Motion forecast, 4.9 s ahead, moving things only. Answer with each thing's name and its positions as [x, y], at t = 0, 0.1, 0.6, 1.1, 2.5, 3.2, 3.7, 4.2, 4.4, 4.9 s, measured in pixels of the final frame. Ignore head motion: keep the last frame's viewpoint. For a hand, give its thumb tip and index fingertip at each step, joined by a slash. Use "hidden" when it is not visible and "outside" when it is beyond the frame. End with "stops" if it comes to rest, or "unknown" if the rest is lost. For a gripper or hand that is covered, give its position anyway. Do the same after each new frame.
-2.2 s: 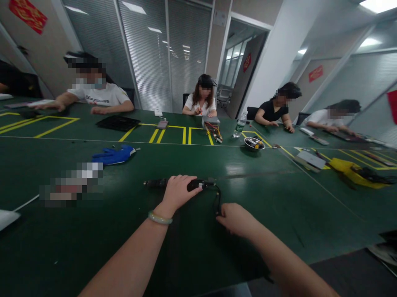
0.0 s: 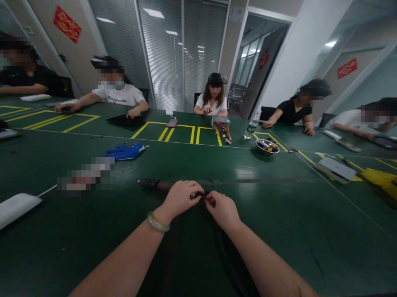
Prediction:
black corded electric screwdriver: [174, 186] [174, 187] [174, 187] [173, 187] [173, 187] [261, 183] [312, 197] [306, 193] [303, 192] [298, 193]
left hand: [199, 196]/[203, 194] [200, 196]/[203, 194] [200, 195]/[204, 193] [199, 195]/[203, 193] [197, 189]/[203, 185] [198, 194]/[204, 195] [198, 194]/[204, 196] [198, 192]/[204, 193] [197, 188]/[203, 188] [189, 176]/[193, 174]
right hand: [209, 202]/[208, 201] [210, 201]/[209, 200] [210, 199]/[210, 198] [210, 198]/[209, 197] [209, 193]/[206, 192] [297, 206]/[295, 209] [352, 233]/[350, 228] [321, 208]/[344, 205] [313, 205]/[327, 204] [308, 207]/[317, 206]

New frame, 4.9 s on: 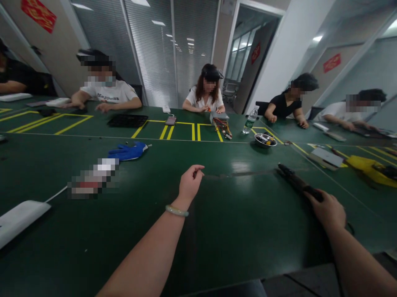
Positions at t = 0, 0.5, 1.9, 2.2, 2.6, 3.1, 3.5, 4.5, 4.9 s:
black corded electric screwdriver: [297, 181] [215, 178] [195, 186] [193, 186] [197, 187] [194, 187] stops
left hand: [200, 172]/[204, 169] [198, 173]/[202, 169] [214, 192]/[213, 182] [216, 193]/[217, 181] [223, 193]/[223, 186] [222, 191]/[223, 186] stops
right hand: [306, 192]/[313, 191] [222, 184]/[220, 173] [229, 195]/[234, 196] [225, 195]/[228, 197] [230, 201]/[230, 200] [231, 194]/[230, 195] [229, 193]/[227, 195] stops

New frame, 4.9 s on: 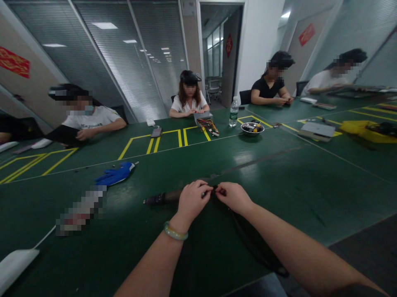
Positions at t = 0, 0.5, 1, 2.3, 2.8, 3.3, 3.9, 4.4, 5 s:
black corded electric screwdriver: [179, 196] [179, 195] [179, 195] [256, 171] [275, 172] [316, 174] [311, 171] [242, 189] [168, 204]
left hand: [209, 192]/[212, 190] [209, 192]/[212, 190] [209, 192]/[212, 189] [200, 187]/[204, 182] [199, 185]/[204, 183] [198, 185]/[203, 182] [188, 177]/[191, 174] [185, 181]/[187, 175] [196, 184]/[198, 176]
right hand: [218, 194]/[217, 193] [218, 191]/[217, 192] [219, 190]/[215, 182] [292, 180]/[292, 179] unknown

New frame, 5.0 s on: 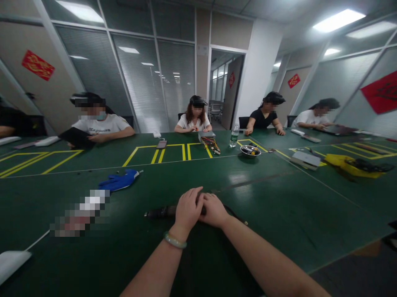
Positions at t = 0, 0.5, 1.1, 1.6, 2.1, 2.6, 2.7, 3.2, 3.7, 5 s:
black corded electric screwdriver: [180, 211] [179, 210] [182, 212] [183, 209] [188, 204] stops
left hand: [202, 196]/[203, 189] [210, 204]/[207, 195] [211, 210]/[209, 198] [209, 207]/[211, 198] [210, 205]/[212, 200] stops
right hand: [196, 215]/[196, 204] [232, 223]/[233, 207] [230, 260]/[237, 267] [222, 219]/[222, 217] [218, 215]/[217, 214] [223, 211]/[223, 210] [222, 209]/[222, 209] [218, 205]/[217, 205] stops

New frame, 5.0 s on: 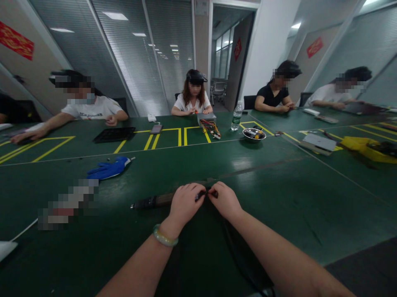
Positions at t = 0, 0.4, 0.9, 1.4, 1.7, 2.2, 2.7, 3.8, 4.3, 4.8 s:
left hand: [203, 195]/[205, 192] [203, 196]/[206, 194] [203, 196]/[206, 195] [204, 197]/[206, 196] [200, 197]/[205, 190] [199, 202]/[204, 195] [202, 198]/[203, 198] [200, 201]/[202, 194] [204, 201]/[204, 197] [204, 200]/[204, 198]

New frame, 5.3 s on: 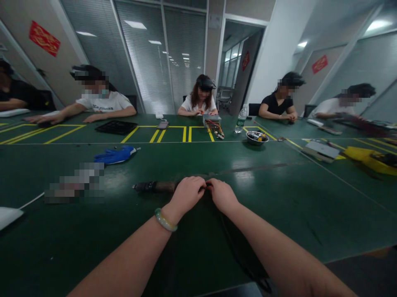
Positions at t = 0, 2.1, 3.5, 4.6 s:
black corded electric screwdriver: [171, 187] [306, 191] [184, 189] [170, 189]
left hand: [203, 189]/[205, 188] [204, 192]/[212, 193] [201, 199]/[206, 177] [199, 194]/[202, 184]
right hand: [210, 186]/[206, 184] [332, 205]/[346, 201] [199, 202]/[201, 184] [227, 217]/[229, 214]

